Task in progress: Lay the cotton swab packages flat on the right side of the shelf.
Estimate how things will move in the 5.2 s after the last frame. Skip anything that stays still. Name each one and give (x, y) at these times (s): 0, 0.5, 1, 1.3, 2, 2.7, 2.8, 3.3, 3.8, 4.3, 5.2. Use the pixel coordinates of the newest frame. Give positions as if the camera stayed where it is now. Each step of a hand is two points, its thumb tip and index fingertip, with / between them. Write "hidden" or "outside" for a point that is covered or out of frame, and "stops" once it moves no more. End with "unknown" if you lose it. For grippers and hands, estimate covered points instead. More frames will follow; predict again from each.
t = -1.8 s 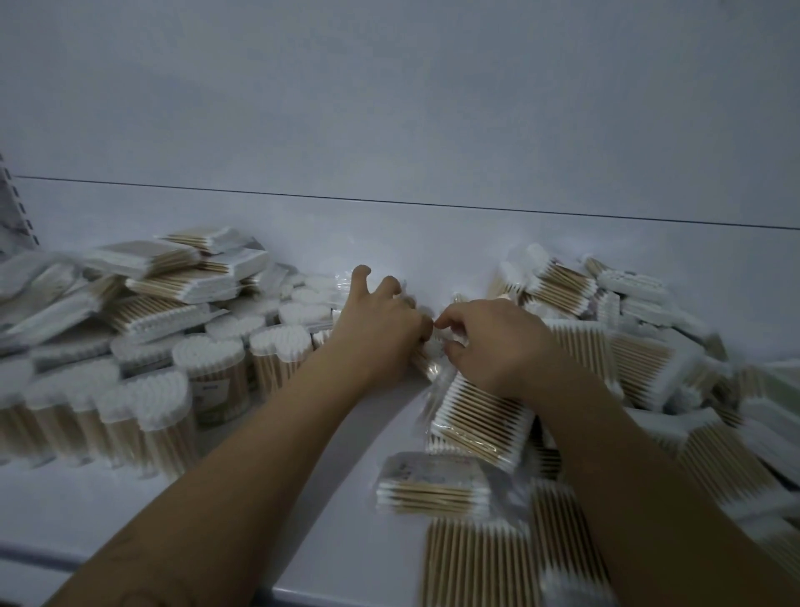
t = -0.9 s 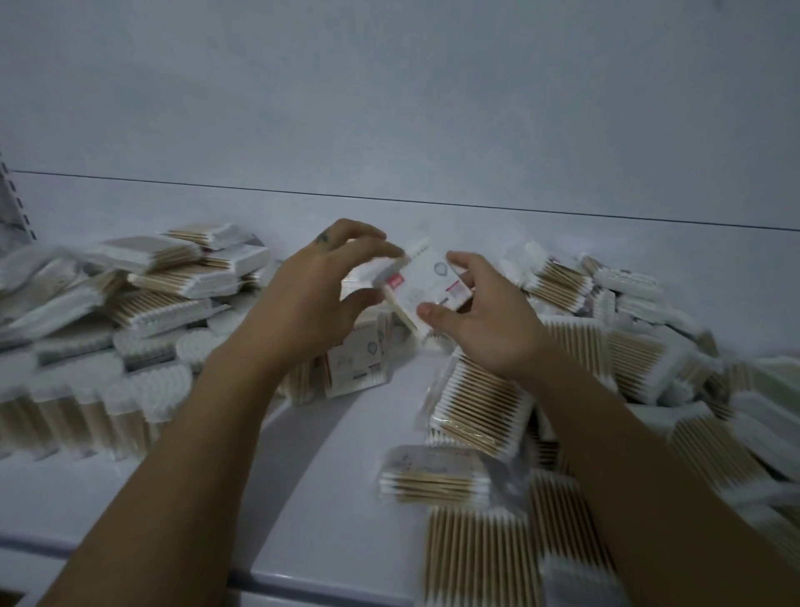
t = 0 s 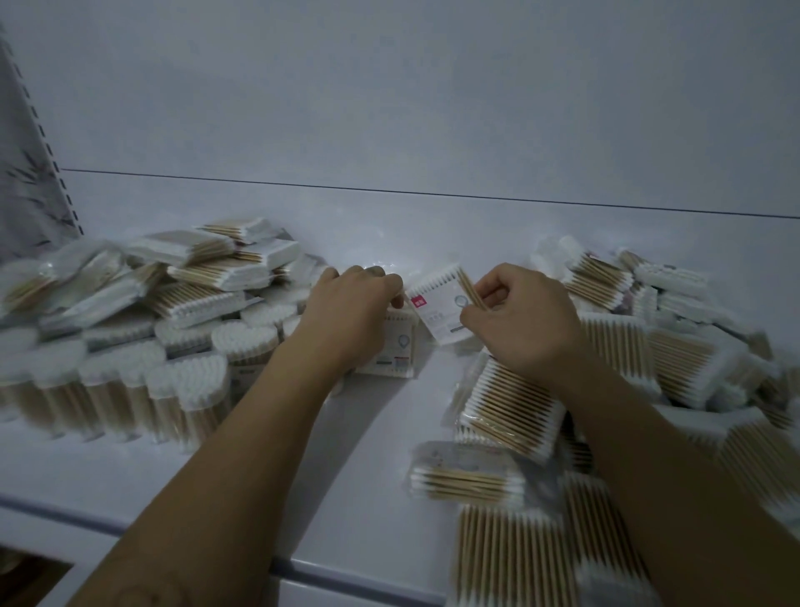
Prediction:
cotton swab packet with red logo: (444, 304) (423, 320) (391, 358) (388, 356) (387, 363) (387, 369) (387, 369) (387, 369) hidden hidden hidden
cotton swab packet with red logo: (511, 409) (511, 409) (511, 409) (511, 409) (506, 401) (475, 287) (469, 287) (395, 344) (381, 368) (394, 375) (432, 389)
cotton swab packet with red logo: (466, 476) (466, 476) (466, 476) (466, 476) (466, 476) (466, 476) (466, 476) (466, 476) (466, 476) (466, 476) (380, 398)
left hand: (376, 311)/(400, 295) (384, 324)/(412, 257) (397, 338)/(407, 302) (397, 333)/(405, 308) (463, 364)/(465, 350) (485, 308)/(453, 222) (470, 303)/(450, 233) (384, 329)/(376, 290) (377, 370)/(382, 323) (394, 386)/(401, 341) (400, 388)/(397, 390)
right hand: (461, 305)/(472, 301) (442, 328)/(457, 321) (421, 348)/(423, 322) (432, 344)/(424, 317) (465, 446)/(452, 343) (498, 256)/(474, 232) (487, 260)/(470, 240) (430, 337)/(411, 314) (445, 347)/(419, 323) (442, 361)/(425, 335) (441, 311)/(431, 316)

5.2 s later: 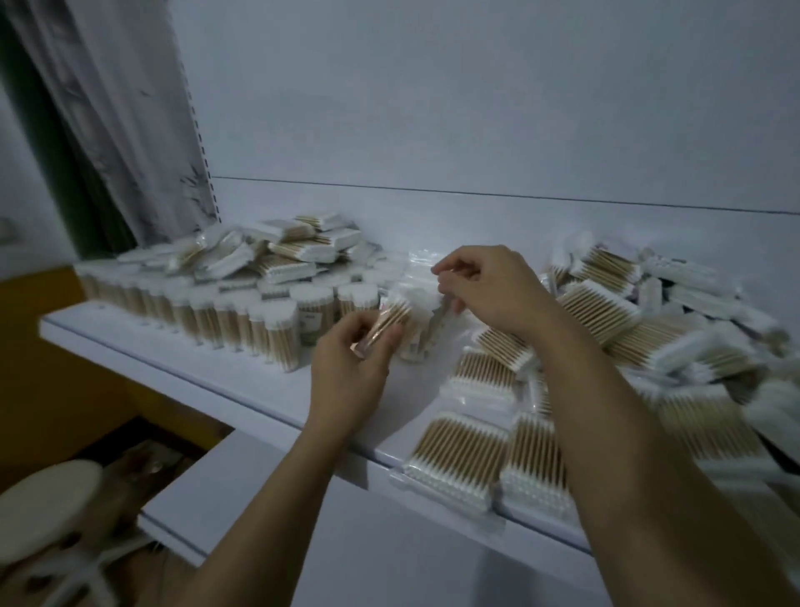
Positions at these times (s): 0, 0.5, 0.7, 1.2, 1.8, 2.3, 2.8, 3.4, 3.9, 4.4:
cotton swab packet with red logo: (381, 328) (395, 307) (387, 320) (394, 320) (392, 326) (387, 329) (402, 348) hidden hidden hidden
cotton swab packet with red logo: (458, 458) (458, 458) (458, 458) (458, 458) (458, 458) (452, 451) (381, 328) (389, 341) (386, 344) (388, 353)
left hand: (397, 324)/(395, 326) (418, 344)/(382, 295) (401, 340)/(375, 294) (406, 353)/(396, 318) (401, 351)/(397, 316) (442, 526)/(470, 430) (368, 294)/(367, 307) (381, 336)/(356, 296) (385, 341)/(374, 312) (548, 504)/(547, 437)
right hand: (439, 274)/(432, 278) (395, 304)/(401, 278) (391, 320)/(399, 297) (408, 311)/(406, 287) (405, 326)/(404, 294) (412, 309)/(410, 280) (424, 290)/(406, 271) (404, 323)/(415, 310) (417, 297)/(429, 298) (437, 280)/(441, 283)

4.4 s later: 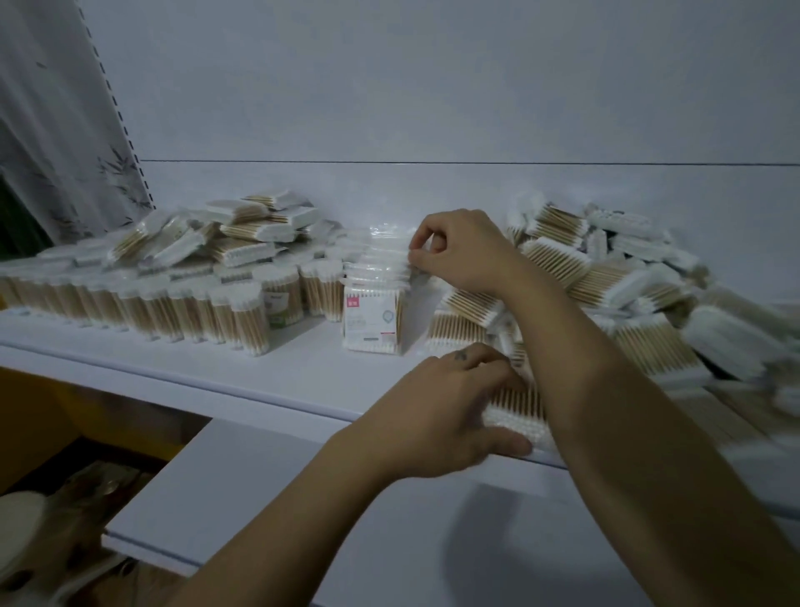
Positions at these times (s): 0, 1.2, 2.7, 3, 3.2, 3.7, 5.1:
clear packet of wooden cotton swabs: (519, 411) (334, 314) (373, 331) (373, 329) (372, 328) (368, 333) (368, 333)
left hand: (534, 442)/(527, 385) (346, 316)/(339, 286) (379, 329)/(352, 286) (377, 326)/(359, 289) (375, 307)/(364, 278) (423, 244)/(410, 224) (418, 231)/(418, 209)
right hand: (410, 253)/(414, 255) (338, 299)/(317, 256) (410, 345)/(409, 288) (432, 291)/(425, 254) (446, 268)/(441, 240) (424, 259)/(434, 237) (427, 282)/(436, 257)

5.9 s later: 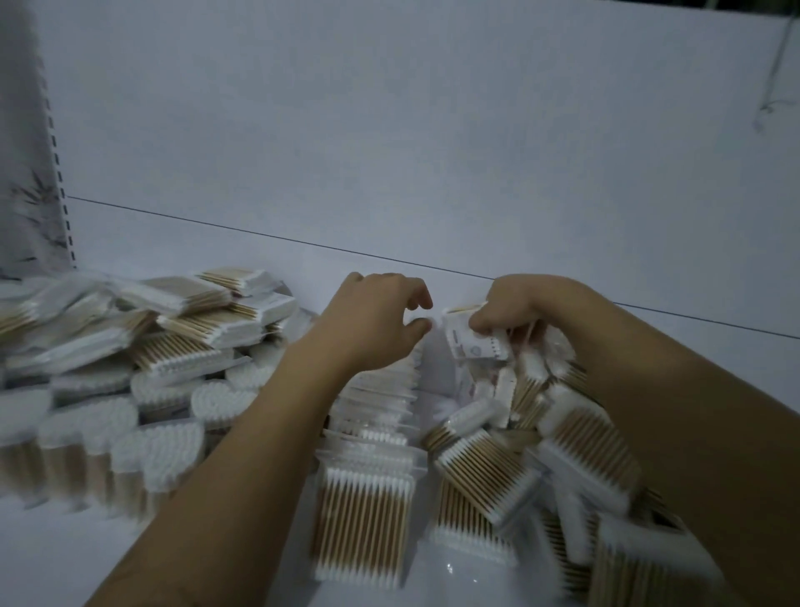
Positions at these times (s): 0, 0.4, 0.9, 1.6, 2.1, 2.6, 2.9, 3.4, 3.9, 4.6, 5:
cotton swab packet with red logo: (475, 335) (456, 318) (426, 293) (427, 302) (429, 310) (462, 325) (461, 360) (443, 374) (438, 376) (438, 376) hidden
cotton swab packet with red logo: (515, 395) (515, 395) (515, 395) (515, 395) (515, 395) (515, 395) (515, 395) (515, 395) (515, 395) (456, 341) (429, 378)
cotton swab packet with red logo: (460, 423) (460, 423) (460, 423) (447, 428) (443, 440) stops
left hand: (433, 316)/(429, 301) (443, 320)/(441, 293) (432, 297)/(419, 282) (428, 295)/(410, 291) (431, 303)/(412, 298) (434, 316)/(414, 298) (413, 343)/(412, 331) (414, 356)/(415, 347) (421, 354)/(422, 339) (395, 339)/(408, 332) (399, 353)/(411, 333)
right hand: (481, 331)/(495, 334) (462, 310)/(468, 307) (441, 307)/(442, 295) (452, 407)/(443, 410) (473, 403)/(469, 410) (465, 307)/(467, 294) (468, 340)/(471, 332) (449, 346)/(456, 345) (453, 363)/(452, 337) (481, 340)/(484, 326) (456, 368)/(453, 355)

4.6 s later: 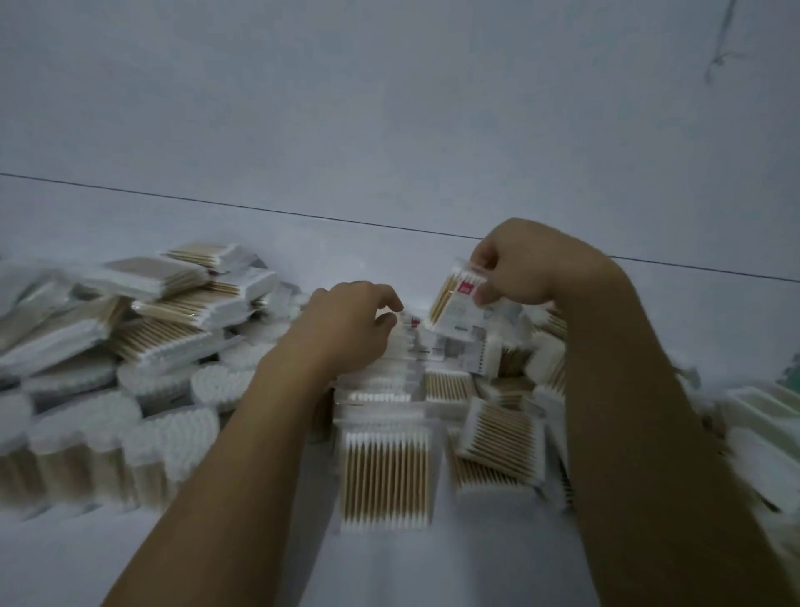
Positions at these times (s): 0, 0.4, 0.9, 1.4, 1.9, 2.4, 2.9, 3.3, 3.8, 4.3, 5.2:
cotton swab packet with red logo: (459, 303) (426, 341) (433, 354) (433, 354) (433, 354) (433, 354) hidden hidden hidden hidden hidden
cotton swab packet with red logo: (448, 389) (448, 389) (448, 389) (440, 389) (471, 338) (442, 299) (445, 357) (436, 359) (437, 364) (437, 364) hidden
cotton swab packet with red logo: hidden hidden hidden hidden (482, 369) (482, 369) (481, 365) (480, 362) (479, 359) (481, 358) (441, 374)
left hand: (391, 307)/(401, 299) (396, 320)/(403, 300) (413, 326)/(420, 310) (433, 337)/(440, 326) (429, 324)/(430, 292) (444, 313)/(413, 281) (415, 325)/(413, 308) (413, 333)/(416, 320) (440, 333)/(452, 323) (448, 338)/(458, 331) (414, 330)/(424, 318)
right hand: (475, 301)/(477, 288) (445, 330)/(440, 318) (444, 312)/(430, 297) (430, 423)/(439, 373) (482, 302)/(482, 314) (445, 287)/(458, 260) (458, 348)/(450, 317) (448, 352)/(446, 325) (493, 320)/(486, 291) (492, 352)/(502, 327) (429, 357)/(419, 320)

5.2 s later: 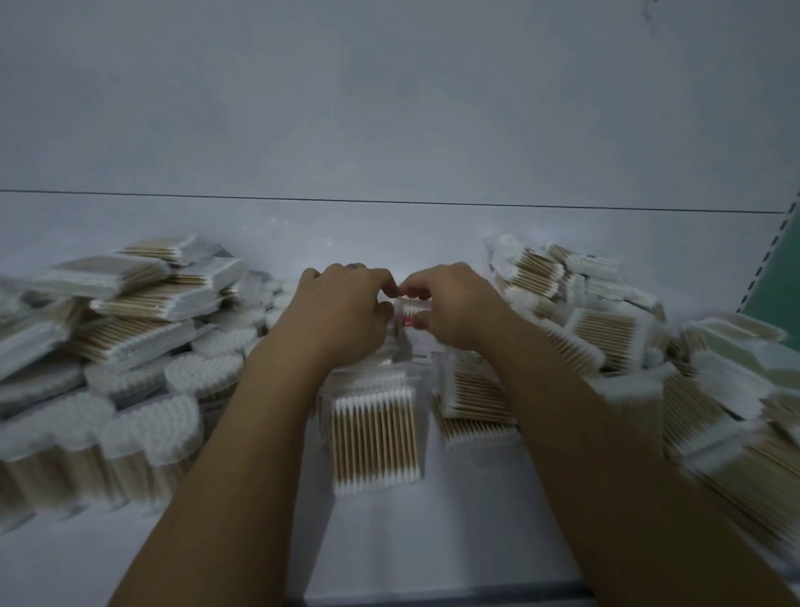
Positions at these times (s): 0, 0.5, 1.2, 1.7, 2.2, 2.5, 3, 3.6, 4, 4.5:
cotton swab packet with red logo: hidden hidden hidden hidden (451, 348) (462, 284) (432, 243) (430, 240) (434, 310) (420, 340)
clear packet of wooden cotton swabs: (475, 392) (475, 392) (475, 392) (475, 392) (534, 394) (531, 376) stops
left hand: (389, 293)/(397, 282) (393, 295)/(395, 284) (399, 295)/(401, 283) (402, 298)/(403, 286) (414, 295)/(420, 284) (441, 287)/(417, 224) (405, 254)/(402, 245) (406, 238)/(393, 236) (393, 255)/(388, 234) (393, 288)/(401, 279)
right hand: (407, 320)/(393, 285) (422, 332)/(419, 313) (418, 325)/(413, 318) (404, 340)/(394, 340) (442, 380)/(424, 323) (460, 252)/(452, 225) (454, 216)/(432, 201) (435, 250)/(455, 221) (434, 297)/(429, 264) (428, 322)/(416, 301)

